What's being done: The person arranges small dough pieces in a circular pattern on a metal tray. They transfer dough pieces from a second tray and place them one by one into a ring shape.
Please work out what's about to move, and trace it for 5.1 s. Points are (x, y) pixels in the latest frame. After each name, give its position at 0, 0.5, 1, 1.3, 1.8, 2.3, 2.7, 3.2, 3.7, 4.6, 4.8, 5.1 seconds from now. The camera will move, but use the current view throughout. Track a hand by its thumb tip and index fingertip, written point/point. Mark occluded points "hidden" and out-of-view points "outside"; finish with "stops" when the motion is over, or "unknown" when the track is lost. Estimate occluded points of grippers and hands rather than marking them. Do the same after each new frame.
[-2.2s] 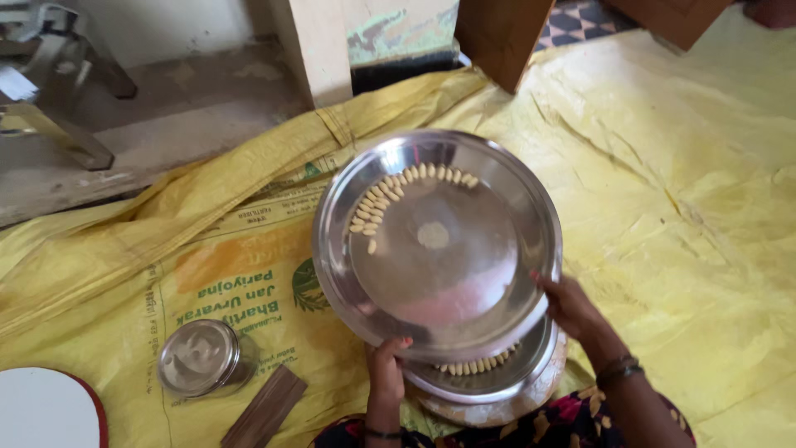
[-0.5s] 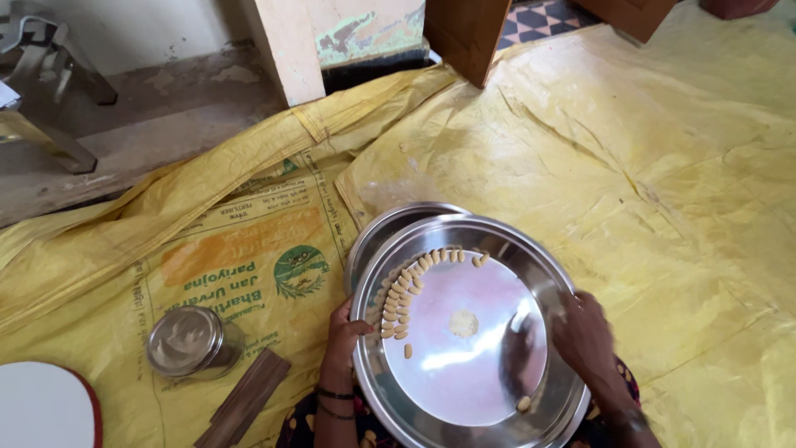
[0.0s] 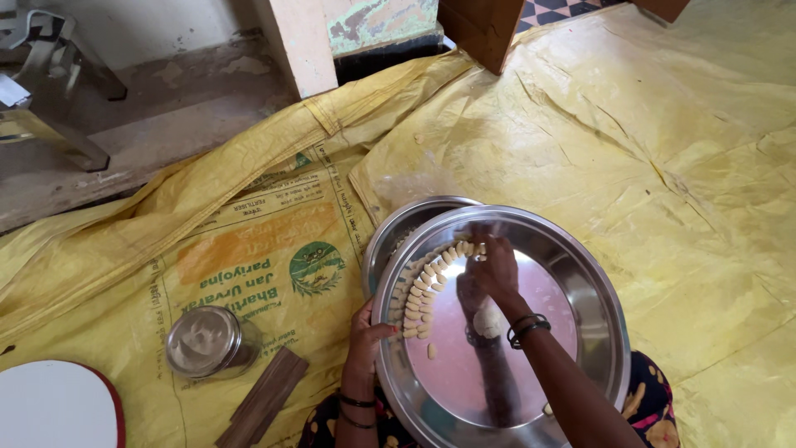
large steel tray: (500, 333) (507, 335) (506, 339) (506, 338) (494, 330) (378, 262) (323, 210) (289, 222) (278, 233) stops
left hand: (394, 329)/(394, 291) (399, 312)/(396, 288) (397, 311)/(395, 289) (397, 321)/(394, 291) (383, 333)/(379, 295) (263, 327)/(245, 304) (286, 284)/(288, 281) (276, 284)/(267, 280) (270, 291)/(259, 315) (250, 268)/(246, 264) (254, 267)/(249, 262) (259, 258)/(261, 250)
right hand: (476, 260)/(477, 237) (435, 301)/(417, 285) (463, 313)/(446, 296) (430, 342)/(421, 330) (584, 312)/(598, 293) (465, 285)/(460, 281) (381, 224)/(383, 228) (345, 238)/(352, 238) (334, 247)/(329, 238) (273, 251)/(277, 248) (283, 261)/(286, 260) (294, 239)/(289, 228)

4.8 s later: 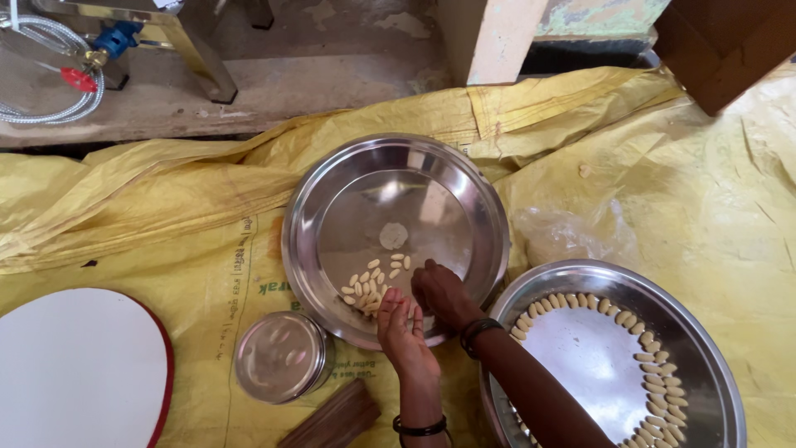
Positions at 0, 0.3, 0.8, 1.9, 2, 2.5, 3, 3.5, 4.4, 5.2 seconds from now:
single oval dough piece: hidden (451, 265) (578, 362) (583, 410) (582, 416) (579, 429) hidden hidden hidden hidden
left hand: (400, 305)/(391, 290) (412, 297)/(411, 283) (531, 329)/(514, 303) (516, 313)/(498, 319) (514, 312)/(495, 323) (511, 313)/(496, 319) (514, 312)/(500, 317) (514, 312)/(499, 317) (514, 312)/(497, 317) (375, 321)/(368, 304)
right hand: (421, 294)/(424, 293) (453, 282)/(449, 265) (592, 368)/(581, 361) (587, 403)/(579, 405) (589, 410)/(578, 411) (582, 417)/(575, 424) (588, 420)/(575, 433) (593, 423)/(579, 435) (582, 421)/(583, 434) (433, 331)/(425, 312)

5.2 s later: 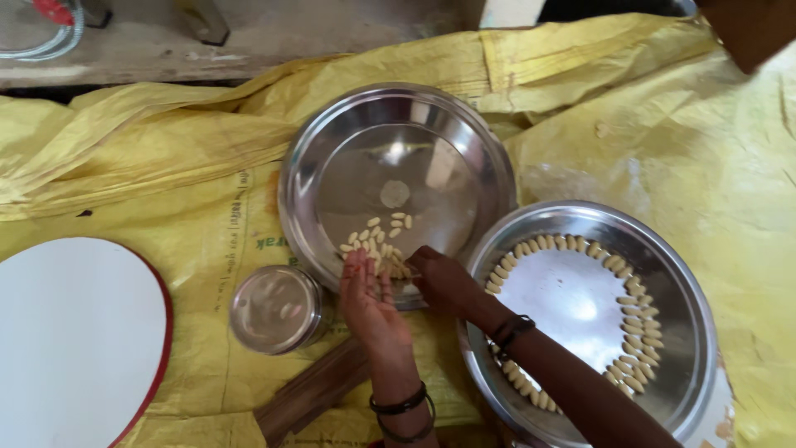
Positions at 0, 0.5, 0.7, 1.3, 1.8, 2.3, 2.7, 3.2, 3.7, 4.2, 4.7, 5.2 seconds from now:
small handful of dough pieces: hidden hidden hidden hidden hidden (377, 281) (358, 290) (363, 286) (385, 284) (408, 292) (438, 314) (440, 316)
left hand: (355, 269)/(350, 252) (340, 275)/(335, 259) (338, 275)/(331, 262) (336, 278)/(329, 264) (335, 277)/(330, 265) (351, 269)/(359, 252) (333, 283)/(341, 265) (335, 280)/(338, 260) (360, 266)/(372, 249) (390, 274)/(398, 263) (424, 289)/(435, 281) (430, 290)/(440, 287)
right hand: (416, 282)/(409, 263) (390, 276)/(391, 251) (389, 269)/(384, 246) (385, 281)/(384, 271) (393, 283)/(390, 273) (390, 245)/(382, 238) (381, 278)/(381, 263) (394, 259)/(392, 254) (469, 336)/(461, 322) outside outside outside

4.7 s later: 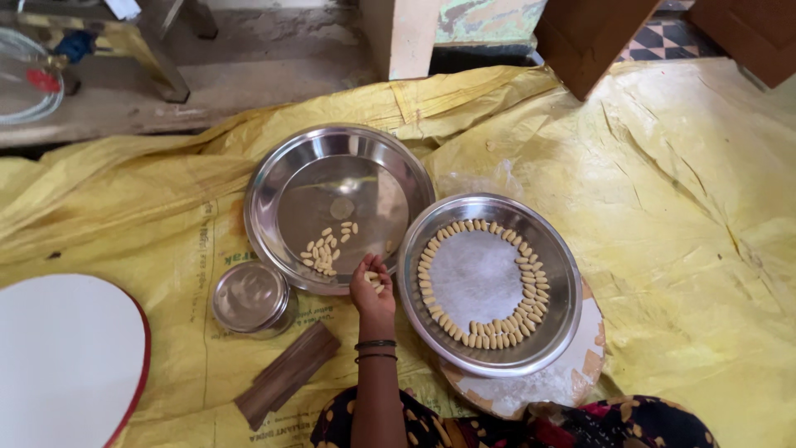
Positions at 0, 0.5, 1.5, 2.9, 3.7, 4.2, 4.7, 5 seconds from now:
small handful of dough pieces: (374, 281) (378, 285) (439, 282) (435, 280) (442, 273) (433, 273) stops
left hand: (361, 262)/(369, 256) (367, 266)/(374, 262) (427, 258)/(445, 255) (430, 257)/(436, 255) (428, 250)/(446, 247) (424, 252)/(436, 253) stops
right hand: (454, 418)/(441, 407) (440, 424)/(426, 417) (459, 267)/(456, 259) (476, 315)/(475, 314) (451, 282)/(449, 270) (469, 276)/(467, 273) (464, 310)/(465, 308) (464, 310)/(463, 309)

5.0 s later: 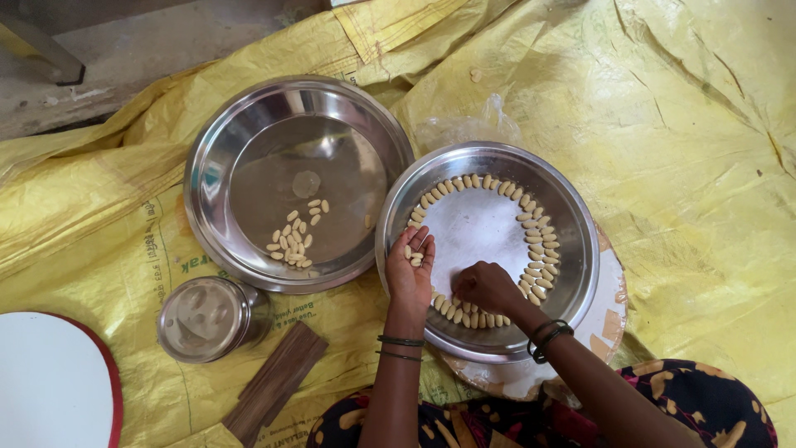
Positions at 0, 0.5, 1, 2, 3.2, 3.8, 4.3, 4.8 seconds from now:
right hand: (460, 293)/(458, 291) (437, 267)/(431, 247) (436, 265)/(427, 248) (452, 287)/(450, 285) (430, 259)/(430, 247) (446, 285)/(447, 280) (444, 283)/(442, 281) (425, 253)/(426, 239)

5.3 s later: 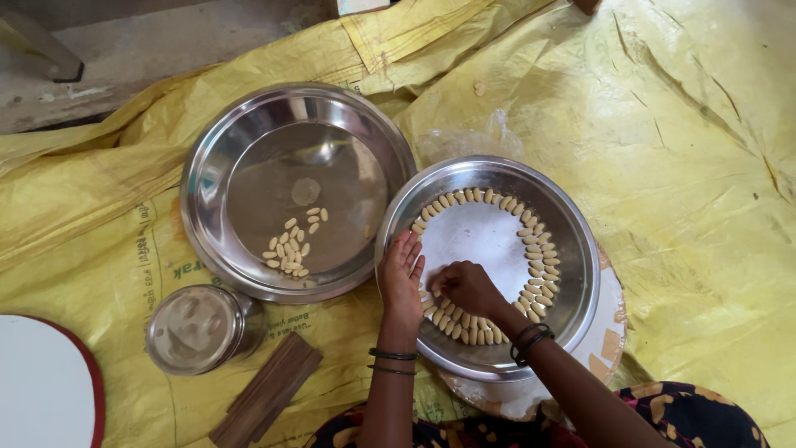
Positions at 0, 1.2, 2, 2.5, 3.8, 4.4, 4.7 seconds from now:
larger handful of dough pieces: hidden (282, 242) (282, 242) (271, 252) (283, 280) (277, 294) (280, 290)
left hand: (395, 241)/(407, 232) (269, 267)/(277, 252) (236, 295)/(243, 277) (229, 302)/(233, 285) (246, 281)/(250, 259) (232, 293)/(235, 270) (232, 289)/(236, 264)
right hand: (441, 290)/(435, 289) (398, 228)/(392, 223) (303, 206)/(305, 204) (253, 256)/(254, 233) (259, 263)/(250, 264) (284, 269)/(281, 260) (299, 276)/(295, 268)

